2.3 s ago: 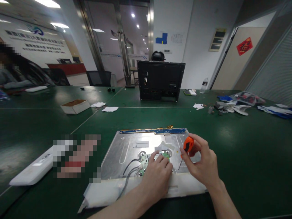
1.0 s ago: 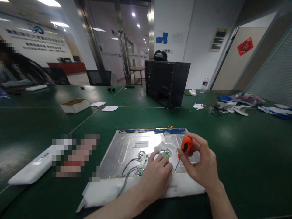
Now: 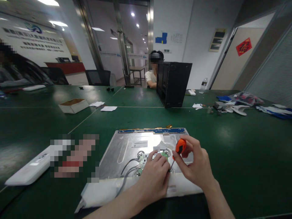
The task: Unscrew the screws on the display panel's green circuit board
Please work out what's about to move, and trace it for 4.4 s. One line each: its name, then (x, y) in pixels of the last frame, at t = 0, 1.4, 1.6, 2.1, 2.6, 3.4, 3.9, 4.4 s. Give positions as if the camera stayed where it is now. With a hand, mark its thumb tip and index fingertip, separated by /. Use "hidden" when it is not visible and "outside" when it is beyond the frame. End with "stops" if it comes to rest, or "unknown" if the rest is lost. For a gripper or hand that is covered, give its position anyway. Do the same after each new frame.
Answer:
orange-handled screwdriver: (179, 150) (174, 154) (175, 154) (175, 152) (176, 153) stops
right hand: (175, 153)/(179, 140) (173, 159)/(170, 145) (171, 156)/(170, 145) (174, 156)/(171, 143) (172, 156)/(171, 143) (170, 157)/(170, 146) (176, 156)/(171, 145) (172, 155)/(171, 146)

